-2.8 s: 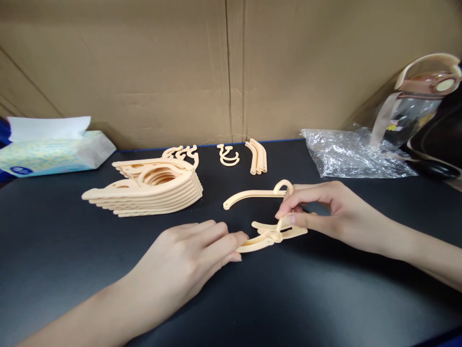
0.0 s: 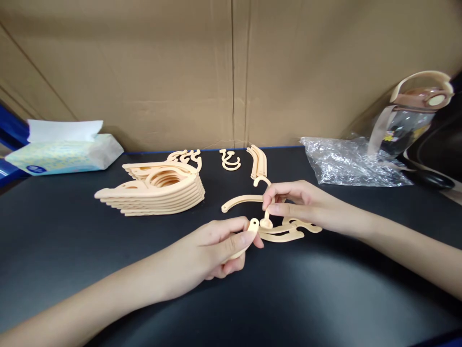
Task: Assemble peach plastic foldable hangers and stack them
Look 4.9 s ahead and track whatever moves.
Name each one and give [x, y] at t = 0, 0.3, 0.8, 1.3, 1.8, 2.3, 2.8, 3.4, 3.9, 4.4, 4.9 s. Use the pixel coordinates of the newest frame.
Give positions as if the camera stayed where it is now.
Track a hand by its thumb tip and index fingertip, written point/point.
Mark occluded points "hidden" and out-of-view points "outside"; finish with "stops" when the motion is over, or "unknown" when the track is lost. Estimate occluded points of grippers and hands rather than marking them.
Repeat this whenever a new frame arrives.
peach plastic hanger hook: [269, 198] [268, 198] [269, 199] [268, 200] [271, 201] [272, 202] [277, 192] [268, 201] stops
peach curved hanger arm: [235, 254] [233, 259] [233, 264] stops
left hand: [262, 229]/[259, 253] [263, 237]/[260, 260] [265, 242]/[266, 263] [266, 245]/[268, 266] [264, 243]/[264, 262] [271, 245]/[264, 266] [262, 242]/[265, 258] [265, 247]/[264, 264] [267, 248]/[270, 264] [267, 248]/[267, 263] [266, 248]/[265, 256]
right hand: [262, 211]/[267, 216] [261, 211]/[266, 217] [264, 218]/[264, 222] [265, 218]/[264, 224] [264, 218]/[267, 224] [262, 223]/[268, 231] [272, 205]/[273, 213] [262, 220]/[266, 226] [260, 219]/[264, 228] [264, 216]/[268, 223] [264, 219]/[267, 227]

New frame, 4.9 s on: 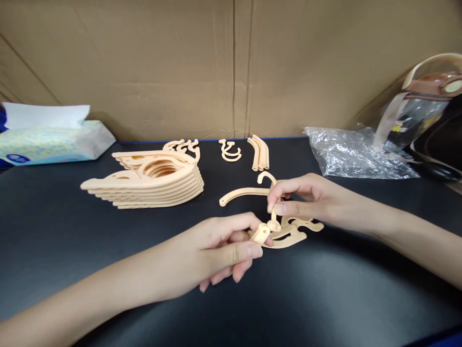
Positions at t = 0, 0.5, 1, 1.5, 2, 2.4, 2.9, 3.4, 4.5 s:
peach plastic hanger hook: [274, 193] [271, 195] [276, 195] [279, 191] [280, 190] [280, 191] [265, 189] [259, 186] [246, 187]
peach curved hanger arm: [235, 260] [240, 258] [243, 259] [240, 261] [239, 262] [239, 261] [228, 260] [216, 262] [206, 258]
peach curved hanger arm: [250, 191] [250, 191] [250, 191] [250, 191] [250, 191] [250, 191] [250, 191] [261, 189] [278, 203]
left hand: [271, 244]/[269, 251] [271, 248]/[275, 257] [272, 251]/[275, 259] [270, 245]/[271, 255] [272, 241]/[265, 257] [277, 240]/[267, 257] [269, 232]/[259, 227] [260, 215]/[248, 230] [251, 214]/[252, 206]
right hand: [269, 212]/[271, 220] [266, 215]/[269, 223] [270, 214]/[272, 223] [269, 209]/[273, 220] [269, 209]/[273, 221] [269, 210]/[275, 226] [279, 182]/[270, 167] [271, 188]/[269, 191] [277, 173]/[310, 191]

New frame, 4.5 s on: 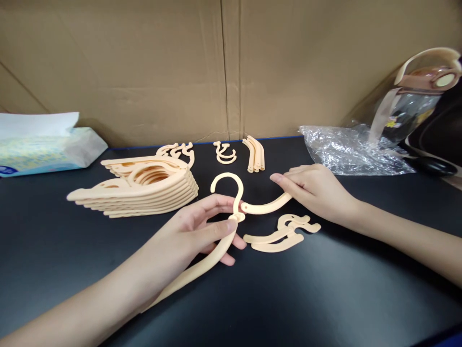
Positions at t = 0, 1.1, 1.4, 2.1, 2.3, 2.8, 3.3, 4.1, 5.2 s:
peach plastic hanger hook: [239, 192] [244, 193] [244, 193] [250, 197] [248, 196] [243, 196] [241, 198] [249, 200] [251, 201]
peach curved hanger arm: [198, 269] [206, 272] [204, 273] [211, 276] [206, 276] [201, 277] [200, 277] [197, 279] [196, 280]
peach curved hanger arm: [273, 206] [275, 206] [277, 202] [278, 206] [280, 214] [278, 229] stops
left hand: [244, 219]/[245, 211] [247, 225]/[248, 209] [250, 228]/[249, 212] [254, 234]/[251, 219] [253, 231]/[251, 220] [252, 228]/[247, 236] [250, 228]/[260, 229] [248, 230]/[263, 214] [250, 226]/[266, 219]
right hand: [271, 175]/[304, 192] [277, 180]/[299, 198] [278, 177]/[301, 193] [272, 182]/[292, 197] [269, 195]/[292, 205] [269, 211]/[296, 218] [261, 242]/[300, 220] [260, 242]/[297, 220] [262, 239]/[292, 222]

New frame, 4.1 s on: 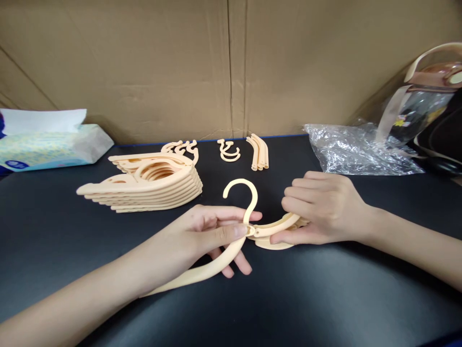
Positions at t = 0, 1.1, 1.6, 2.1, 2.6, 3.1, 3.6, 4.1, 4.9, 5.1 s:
peach plastic hanger hook: [254, 197] [257, 198] [256, 198] [255, 199] [253, 199] [258, 199] [259, 198] [260, 200] [263, 203] [264, 203]
peach curved hanger arm: [286, 223] [284, 224] [282, 226] [280, 232] [281, 237] [281, 237] [282, 236] [283, 234] [283, 230] [280, 221]
left hand: [254, 226]/[268, 211] [256, 222]/[271, 215] [257, 222]/[268, 224] [259, 229]/[263, 240] [261, 232]/[262, 242] [259, 226]/[269, 234] [260, 229]/[269, 235] [265, 232]/[273, 233] [263, 238]/[265, 264] [265, 238]/[266, 265]
right hand: [265, 239]/[302, 218] [267, 236]/[297, 220] [265, 232]/[295, 222] [263, 241]/[294, 228] [261, 242]/[296, 238] [265, 238]/[298, 239] [265, 239]/[299, 239] [266, 240]/[299, 239] [265, 246]/[287, 227] [263, 240]/[279, 218]

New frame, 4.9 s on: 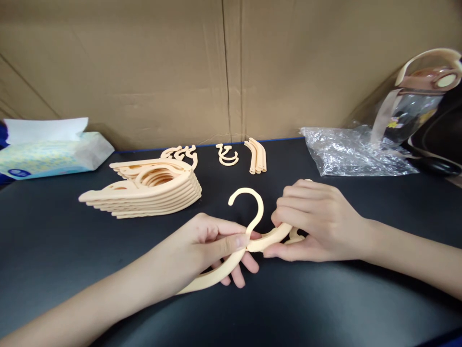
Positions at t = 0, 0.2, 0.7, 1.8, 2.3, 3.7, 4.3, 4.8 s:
peach plastic hanger hook: [260, 206] [261, 207] [261, 207] [252, 194] [243, 199] [266, 199] stops
peach curved hanger arm: [209, 280] [210, 279] [210, 279] [214, 279] [259, 266] [273, 215] stops
peach curved hanger arm: [279, 232] [276, 223] [274, 216] [260, 206] [251, 193] [260, 189] stops
left hand: [260, 241]/[262, 266] [262, 241]/[264, 267] [261, 241]/[263, 267] [260, 240]/[264, 263] [265, 264]/[271, 243] [240, 237]/[255, 226] [249, 244]/[251, 250] [250, 245]/[248, 248]
right hand: [262, 249]/[284, 229] [260, 243]/[276, 221] [261, 243]/[272, 218] [266, 238]/[250, 228] [267, 219]/[267, 219] [286, 188]/[285, 193] stops

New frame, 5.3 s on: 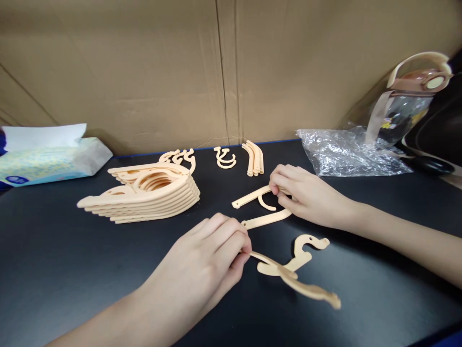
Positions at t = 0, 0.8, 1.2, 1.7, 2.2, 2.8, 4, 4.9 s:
peach plastic hanger hook: [264, 204] [263, 201] [262, 205] [262, 205] [262, 205] [259, 202] [266, 192] [262, 195]
peach curved hanger arm: [271, 218] [271, 219] [271, 219] [271, 219] [271, 219] [265, 220] [269, 219] [268, 227]
peach curved hanger arm: [257, 194] [260, 193] [260, 193] [260, 193] [260, 193] [256, 194] [265, 178] [262, 180]
flat notched peach hanger end piece: [289, 277] [264, 213] [265, 214] [266, 251] [254, 268] [232, 238] [227, 237] [228, 240]
left hand: [242, 245]/[247, 257] [223, 226]/[237, 222] [220, 226]/[235, 224] [254, 262]/[258, 243] [267, 288]/[251, 267] [231, 242]/[228, 265] [231, 235]/[224, 254] [233, 239]/[225, 259]
right hand: [282, 192]/[280, 198] [302, 191]/[286, 206] [289, 200]/[292, 217] [281, 256]/[289, 255] [272, 264]/[263, 261] [260, 231]/[257, 223] [266, 224]/[266, 227] [262, 233]/[262, 232]

